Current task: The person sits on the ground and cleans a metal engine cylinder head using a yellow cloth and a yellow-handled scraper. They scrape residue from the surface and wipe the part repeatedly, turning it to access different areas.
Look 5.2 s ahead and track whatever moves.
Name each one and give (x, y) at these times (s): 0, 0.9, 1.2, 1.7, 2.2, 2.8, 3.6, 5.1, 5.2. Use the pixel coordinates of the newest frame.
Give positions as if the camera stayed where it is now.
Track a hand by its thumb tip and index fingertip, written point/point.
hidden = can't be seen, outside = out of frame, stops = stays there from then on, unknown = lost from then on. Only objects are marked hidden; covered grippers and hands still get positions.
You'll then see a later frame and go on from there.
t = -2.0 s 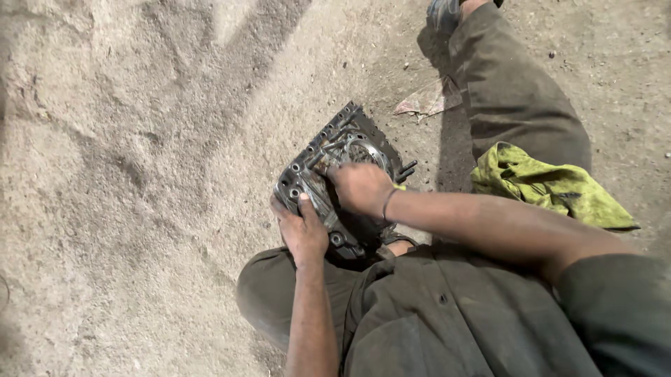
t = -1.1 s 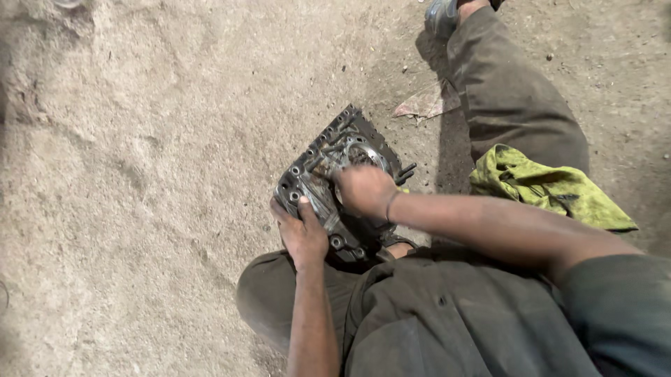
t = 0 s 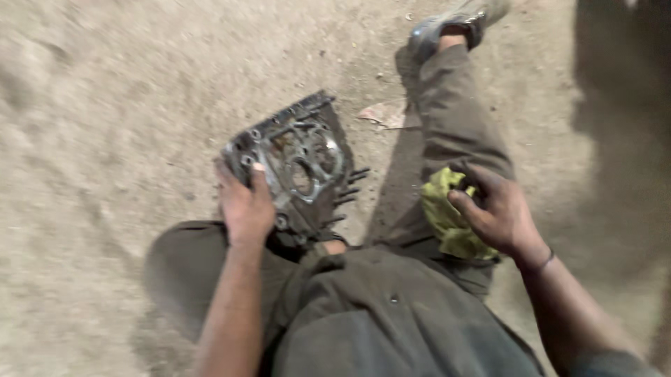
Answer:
metal engine cylinder head: (294, 168) (285, 175) (290, 171) (289, 178) (286, 168) (288, 174) (290, 169) (312, 153) (311, 156)
yellow cloth: (449, 213) (279, 144) (295, 136) (336, 160) (291, 168) (335, 171) (325, 170) (291, 186) (291, 187)
yellow-handled scraper: hidden hidden hidden hidden (335, 170) hidden hidden (324, 202) (339, 210)
left hand: (259, 169)/(214, 159) (255, 170)/(216, 158) (257, 173)/(216, 166) (257, 175)/(216, 163) (250, 169)/(208, 160) (251, 169)/(211, 160) (251, 168)/(214, 158) (281, 186)/(280, 158) (278, 185)/(280, 155)
right hand: (450, 198)/(455, 174) (284, 162)/(286, 151) (291, 152)/(301, 149) (340, 159)/(344, 151) (296, 200)/(286, 180) (334, 173)/(329, 159) (341, 183)/(336, 177) (327, 214)/(320, 189) (347, 223)/(333, 195)

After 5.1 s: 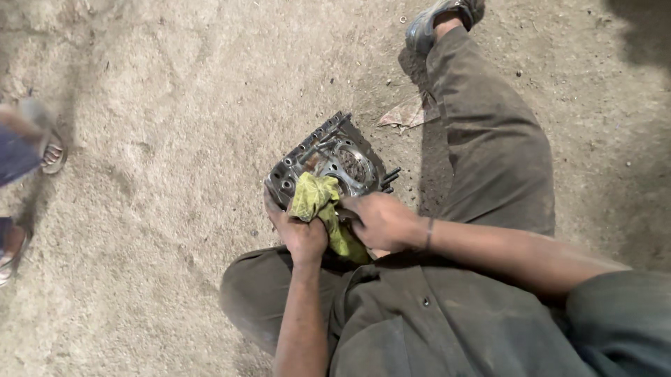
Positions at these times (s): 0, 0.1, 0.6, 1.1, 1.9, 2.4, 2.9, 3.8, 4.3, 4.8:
metal engine cylinder head: (330, 175) (331, 177) (328, 176) (327, 185) (328, 190) (329, 185) (324, 186) (321, 191) (327, 186) (318, 188)
yellow cloth: (321, 207) (320, 208) (319, 209) (359, 186) (343, 163) (364, 183) (374, 190) (359, 167) (347, 167) (359, 183)
yellow-handled scraper: (351, 216) (365, 220) (366, 212) (367, 205) (343, 176) (349, 159) (353, 160) (361, 160) (381, 171) (374, 170)
left hand: (311, 210)/(304, 186) (308, 209)/(303, 184) (324, 208)/(296, 187) (305, 204)/(274, 188) (294, 203)/(269, 196) (297, 201)/(266, 196) (289, 199)/(266, 194) (303, 201)/(259, 193) stops
right hand: (355, 226)/(346, 205) (374, 231)/(358, 207) (339, 218)/(324, 192) (371, 218)/(371, 207) (344, 180)/(336, 159) (357, 165)/(349, 147) (386, 179)/(380, 175) (367, 168)/(354, 160) (361, 183)/(354, 177) (340, 164)/(338, 165)

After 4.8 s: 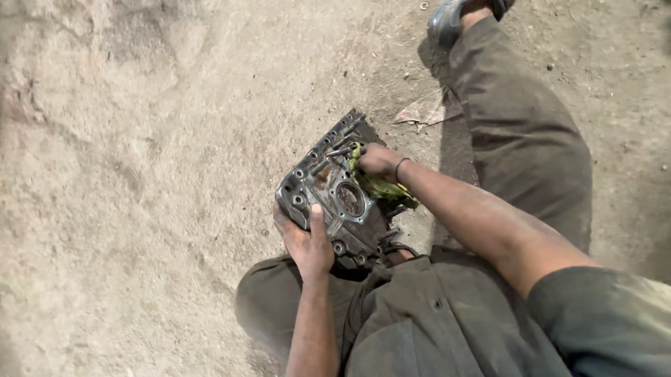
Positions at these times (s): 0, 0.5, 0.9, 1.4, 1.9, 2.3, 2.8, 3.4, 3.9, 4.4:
metal engine cylinder head: (338, 192) (338, 194) (342, 188) (337, 184) (348, 184) (348, 179) (347, 195) (339, 174) (321, 169) (312, 174)
yellow cloth: (377, 183) (411, 194) (420, 129) (331, 213) (323, 223) (316, 222) (295, 198) (300, 218) (263, 198) (259, 212)
yellow-handled scraper: (393, 170) (386, 170) (439, 104) (346, 177) (433, 193) (420, 192) (401, 190) (375, 188) (378, 179) (364, 200)
left hand: (319, 206)/(278, 199) (316, 208)/(280, 199) (314, 206)/(275, 196) (301, 202)/(289, 184) (285, 205)/(293, 183) (276, 209)/(299, 187) (256, 178)/(281, 152) (280, 204)/(267, 195) (274, 178)/(250, 175) (256, 190)/(247, 182)
right hand: (358, 164)/(356, 165) (390, 181)/(383, 175) (430, 112)/(417, 102) (333, 198)/(323, 191) (421, 206)/(415, 202) (394, 216)/(391, 206) (386, 220)/(387, 213) (370, 194)/(372, 190) (377, 188)/(373, 173) (359, 202)/(363, 200)

